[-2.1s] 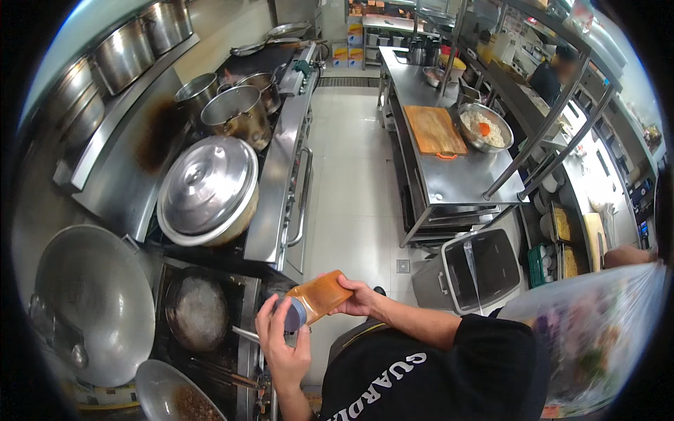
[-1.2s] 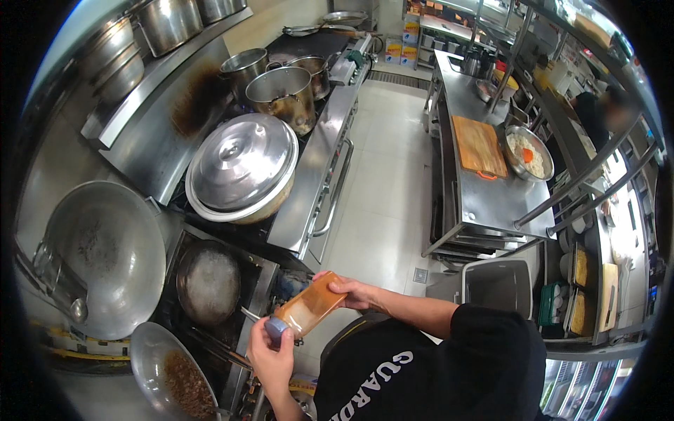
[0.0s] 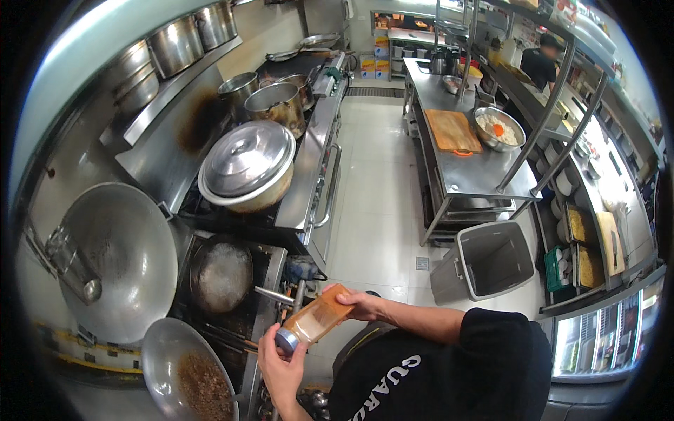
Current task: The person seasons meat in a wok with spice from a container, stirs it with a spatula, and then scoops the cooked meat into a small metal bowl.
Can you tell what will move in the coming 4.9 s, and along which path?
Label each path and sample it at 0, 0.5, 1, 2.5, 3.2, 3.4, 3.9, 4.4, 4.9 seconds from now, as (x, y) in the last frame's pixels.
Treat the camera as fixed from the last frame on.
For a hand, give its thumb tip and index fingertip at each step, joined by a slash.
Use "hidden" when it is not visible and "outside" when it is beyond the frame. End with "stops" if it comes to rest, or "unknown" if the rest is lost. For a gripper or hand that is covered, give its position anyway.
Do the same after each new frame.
clear spice container with orange powder: (318, 317) (307, 294) (212, 319) (168, 381) (172, 369) (174, 377) (173, 367) (171, 372) (167, 372)
blue-gray spice container cap: (285, 341) (248, 380) (285, 404) outside outside outside outside outside outside
left hand: (302, 345)/(278, 329) (231, 378)/(245, 368) (271, 406)/(277, 396) outside outside outside outside outside outside
right hand: (340, 296)/(325, 294) (327, 269)/(302, 283) (227, 305)/(226, 303) (163, 376)/(159, 355) (167, 365)/(166, 345) (167, 370)/(165, 351) (167, 363)/(168, 344) (167, 368)/(165, 346) (166, 368)/(162, 344)

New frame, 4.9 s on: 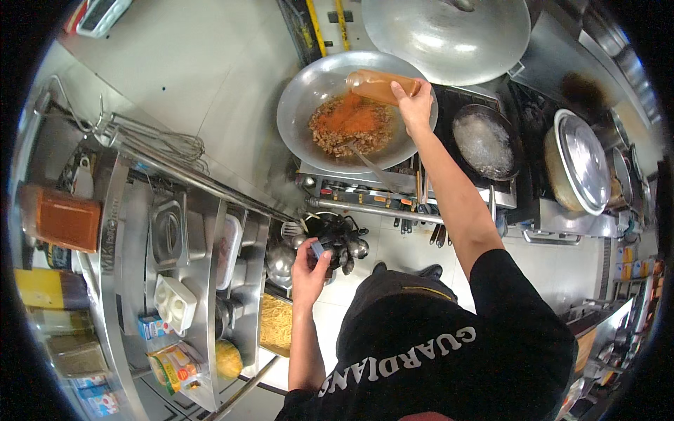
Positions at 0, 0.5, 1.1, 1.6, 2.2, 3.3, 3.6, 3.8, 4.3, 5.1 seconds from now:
clear spice container with orange powder: (383, 87) (382, 93) (507, 199) (574, 340) (573, 384) hidden hidden hidden hidden hidden
blue-gray spice container cap: (317, 250) (316, 162) (525, 165) (598, 332) (594, 381) hidden hidden hidden hidden hidden
left hand: (329, 255)/(318, 243) (333, 176)/(307, 146) (534, 175)/(527, 156) (592, 346)/(600, 339) (588, 390)/(593, 389) unknown
right hand: (392, 87)/(417, 82) (415, 104)/(392, 102) (524, 219)/(510, 204) (562, 350)/(563, 329) (556, 394)/(565, 379) (528, 386)/(521, 386) (505, 344)/(496, 343) (489, 326)/(483, 325) (419, 331)/(417, 327) (359, 341)/(353, 332)

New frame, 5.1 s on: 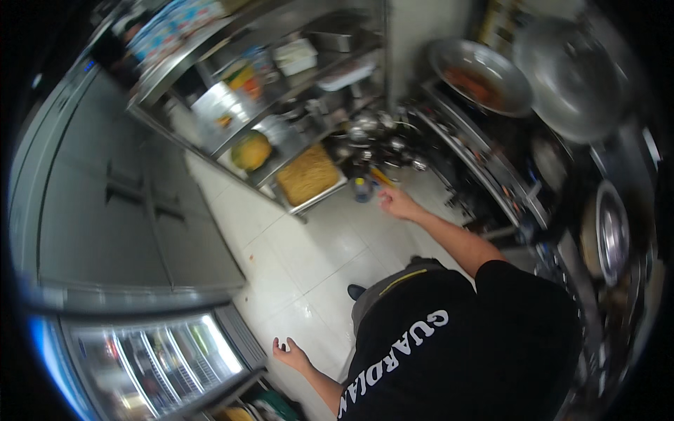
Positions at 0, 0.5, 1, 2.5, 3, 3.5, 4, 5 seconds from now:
metal spatula: hidden (486, 105) (523, 104) (520, 97) (508, 91) (515, 101) (522, 111) (525, 107)
left hand: (288, 340)/(275, 340) (282, 247)/(272, 240) (345, 262)/(334, 259) (323, 216)/(318, 215) (329, 216)/(323, 215) (323, 226)/(319, 225) (329, 215)/(325, 213) (327, 207)/(323, 206)
right hand: (382, 204)/(383, 196) (485, 119)/(493, 111) (528, 117)/(529, 114) (524, 110)/(525, 109) (514, 102)/(514, 101) (520, 113)/(520, 115) (529, 121)/(530, 126) (527, 121)/(530, 121)

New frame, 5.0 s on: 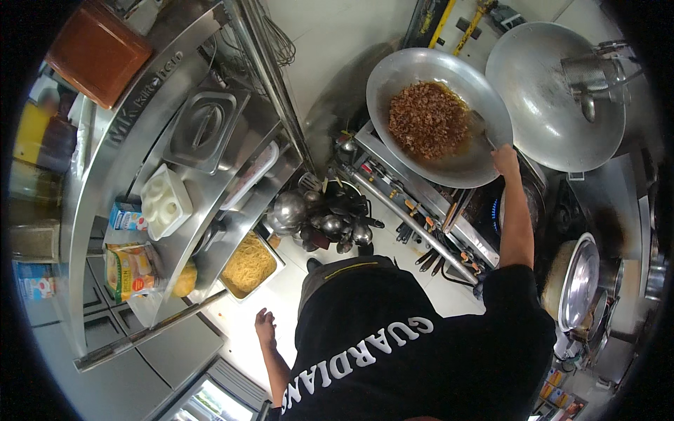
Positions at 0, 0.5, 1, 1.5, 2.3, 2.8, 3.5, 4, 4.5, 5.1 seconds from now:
metal spatula: (485, 134) (467, 121) (479, 142) (449, 151) (435, 115) (426, 120) (461, 152) (483, 137) (467, 113) (446, 148)
left hand: (271, 313)/(267, 308) (278, 313)/(274, 308) (280, 326)/(277, 322) (276, 311)/(273, 307) (277, 318)/(272, 313) (277, 308)/(272, 303) (275, 308)/(272, 303) (268, 310)/(265, 305) (276, 311)/(272, 307) (278, 318)/(273, 313)
right hand: (488, 154)/(491, 153) (473, 138)/(473, 139) (484, 159)/(486, 162) (475, 169)/(477, 161) (453, 128)/(450, 132) (452, 138)/(452, 129) (490, 174)/(488, 165) (489, 158)/(491, 158) (478, 135)/(478, 135) (473, 159)/(472, 151)

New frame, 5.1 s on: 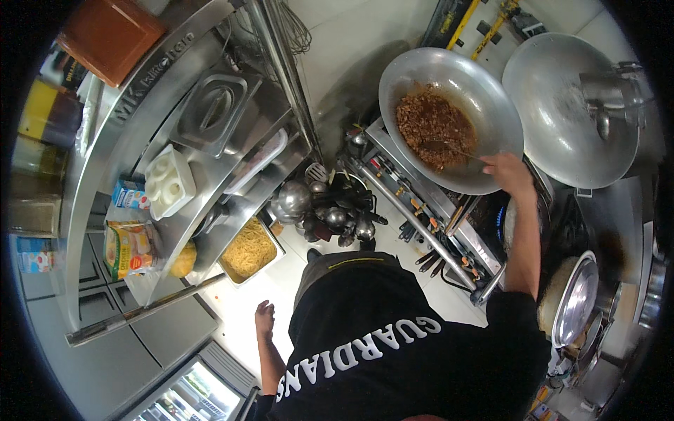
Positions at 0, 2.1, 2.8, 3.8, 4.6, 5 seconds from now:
metal spatula: (457, 151) (457, 144) (471, 142) hidden hidden hidden
small metal bowl: (207, 220) (202, 225) (221, 260) hidden hidden hidden
left hand: (273, 306)/(269, 301) (189, 228)/(190, 228) (228, 286)/(226, 292) unknown
right hand: (483, 164)/(483, 156) (473, 159)/(471, 151) (496, 163)/(493, 148) (369, 171)/(365, 159) (282, 294)/(275, 281) (273, 309)/(266, 297)

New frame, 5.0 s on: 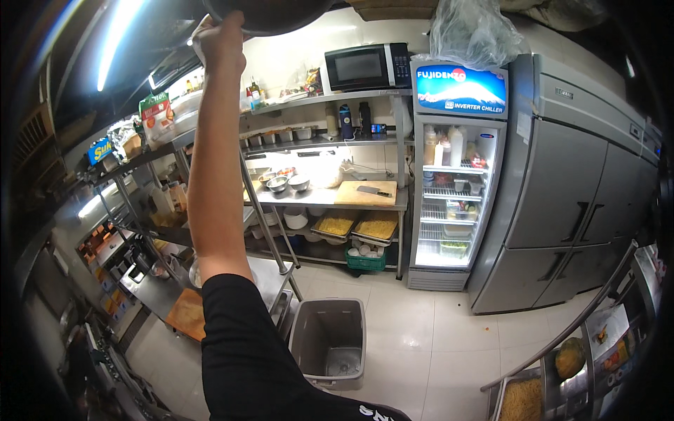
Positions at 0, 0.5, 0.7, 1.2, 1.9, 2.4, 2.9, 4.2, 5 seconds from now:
small metal bowl: (268, 13) (245, 24) (246, 29) (420, 274) outside hidden hidden hidden hidden
left hand: (239, 14)/(235, 12) (219, 40)/(219, 43) (222, 45)/(220, 48) (419, 309)/(420, 303) outside unknown

